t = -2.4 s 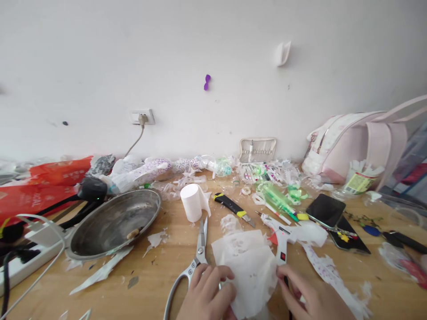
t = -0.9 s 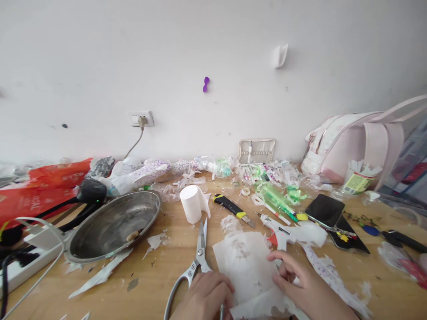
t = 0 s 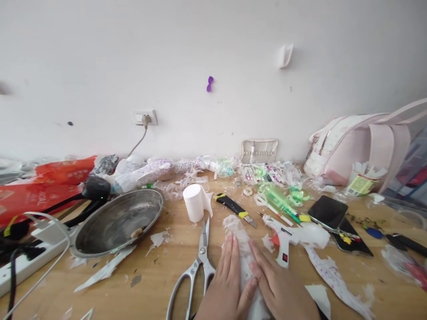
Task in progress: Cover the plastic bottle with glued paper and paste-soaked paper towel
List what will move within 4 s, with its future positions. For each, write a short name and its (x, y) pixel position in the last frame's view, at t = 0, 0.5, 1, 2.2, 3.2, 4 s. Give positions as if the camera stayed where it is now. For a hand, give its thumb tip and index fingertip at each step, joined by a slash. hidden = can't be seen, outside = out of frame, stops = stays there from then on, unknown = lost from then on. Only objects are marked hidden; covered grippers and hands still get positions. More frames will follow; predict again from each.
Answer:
clear plastic bottle: (245, 262) (245, 265) (247, 265) (252, 270) stops
thin white paper towel sheet: (246, 272) (247, 273) (249, 271) (254, 278) stops
white paper towel piece: (319, 299) (319, 299) (319, 299) (313, 306) (236, 207) (239, 206)
left hand: (249, 279)/(239, 241) (239, 309)/(235, 262) (233, 302)/(236, 266) outside/(265, 265) (230, 207)/(236, 202) (244, 219)/(244, 217)
right hand: (253, 264)/(249, 243) (263, 287)/(257, 268) (264, 293)/(257, 277) (292, 252)/(277, 241) (245, 227)/(245, 221) (247, 220)/(246, 221)

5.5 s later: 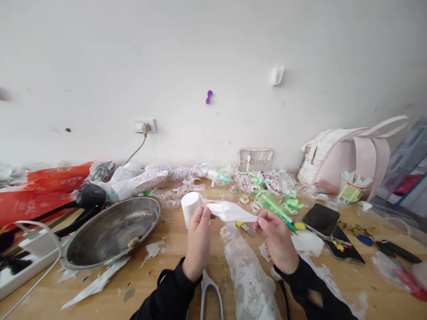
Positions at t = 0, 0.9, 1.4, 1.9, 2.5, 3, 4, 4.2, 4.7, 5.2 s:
thin white paper towel sheet: (251, 283) (251, 283) (251, 283) (251, 283) (251, 283) (251, 283) (251, 283) (251, 283) (251, 283) (251, 294)
white paper towel piece: (230, 212) (233, 214) (203, 228) (213, 278) (201, 273) (205, 279) hidden hidden (224, 313) (217, 306)
torn white paper towel square: hidden hidden (278, 207) (260, 248) (239, 243) (239, 241) (235, 257) (241, 253) (238, 255) (237, 253)
right hand: (257, 218)/(259, 226) (268, 206)/(264, 205) (281, 210)/(280, 203) (257, 217)/(247, 227) (248, 221)/(248, 225) (247, 223)/(246, 228) (231, 236)/(228, 222) (240, 224)/(237, 213) (231, 232)/(230, 223) (234, 230)/(236, 225)

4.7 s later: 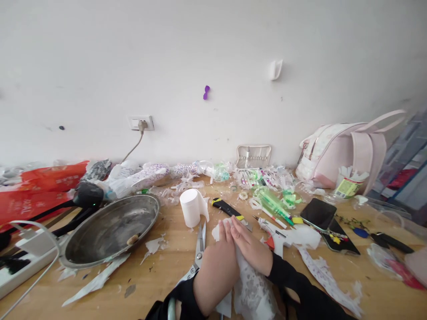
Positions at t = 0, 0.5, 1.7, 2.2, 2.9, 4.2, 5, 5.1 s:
white paper towel piece: (223, 305) (217, 298) (215, 287) (218, 293) (215, 289) (217, 287) (217, 276) (215, 275)
torn white paper towel square: (238, 250) (237, 247) (236, 251) (240, 265) (239, 249) stops
left hand: (227, 253)/(231, 223) (220, 251)/(221, 224) (224, 241)/(223, 221) (232, 242)/(233, 227) (228, 243)/(225, 224) (226, 243)/(224, 221) (220, 237)/(226, 228) (218, 236)/(224, 231)
right hand: (231, 227)/(229, 218) (233, 225)/(235, 221) (231, 230)/(228, 216) (227, 233)/(223, 221) (234, 223)/(229, 217) (236, 228)/(230, 212) (232, 234)/(229, 214) (232, 229)/(232, 210)

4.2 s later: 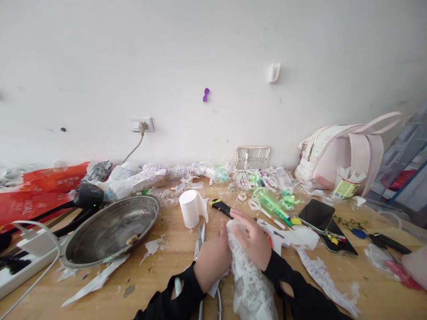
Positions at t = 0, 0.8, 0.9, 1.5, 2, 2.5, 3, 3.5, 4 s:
clear plastic bottle: (249, 275) (249, 277) (247, 275) (248, 278) (250, 272) (255, 268) (255, 268) (255, 272) (257, 273)
thin white paper towel sheet: (252, 287) (252, 290) (250, 288) (251, 290) (253, 283) (258, 279) (258, 279) (258, 283) (259, 285)
white paper towel piece: (214, 286) (215, 276) (213, 275) (208, 274) (211, 273) (209, 285) (203, 266) (198, 249) hidden
left hand: (224, 243)/(222, 221) (218, 237)/(224, 229) (216, 236)/(222, 231) (214, 234)/(219, 233) (220, 230)/(226, 230) (224, 248)/(231, 231) (224, 241)/(229, 227) (232, 255)/(244, 252) (233, 262)/(245, 266)
right hand: (234, 228)/(228, 213) (230, 234)/(227, 214) (230, 229)/(230, 210) (228, 235)/(225, 218) (232, 233)/(231, 215) (236, 226)/(233, 214) (236, 227)/(233, 214) (236, 229)/(233, 215) (236, 231)/(233, 215)

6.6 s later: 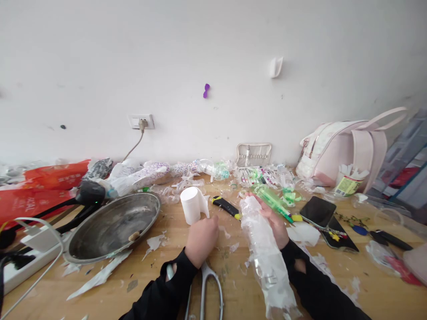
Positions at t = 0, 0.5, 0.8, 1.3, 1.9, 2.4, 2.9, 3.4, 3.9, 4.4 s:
clear plastic bottle: (266, 256) (260, 257) (248, 250) (238, 257) (241, 259) (242, 252) (242, 259) (241, 259) (238, 256) (244, 258)
thin white paper towel sheet: (272, 268) (269, 271) (257, 263) (239, 269) (244, 270) (253, 281) (243, 270) (243, 271) (243, 272) (247, 274)
white paper towel piece: hidden (222, 265) (216, 260) (211, 260) (217, 253) (215, 298) (203, 274) (210, 272) (207, 278) (210, 263)
torn white paper towel square: (257, 225) (252, 226) (244, 223) hidden hidden hidden hidden hidden hidden (230, 230)
left hand: (212, 225)/(214, 227) (240, 224)/(243, 232) (233, 216)/(230, 226) (229, 220)/(222, 232) (216, 206)/(221, 213) (247, 259)/(256, 268) (217, 221)/(223, 226) (224, 227)/(220, 222) (228, 230)/(227, 219) (215, 219)/(217, 208)
right hand: (260, 209)/(248, 193) (254, 214)/(241, 200) unknown

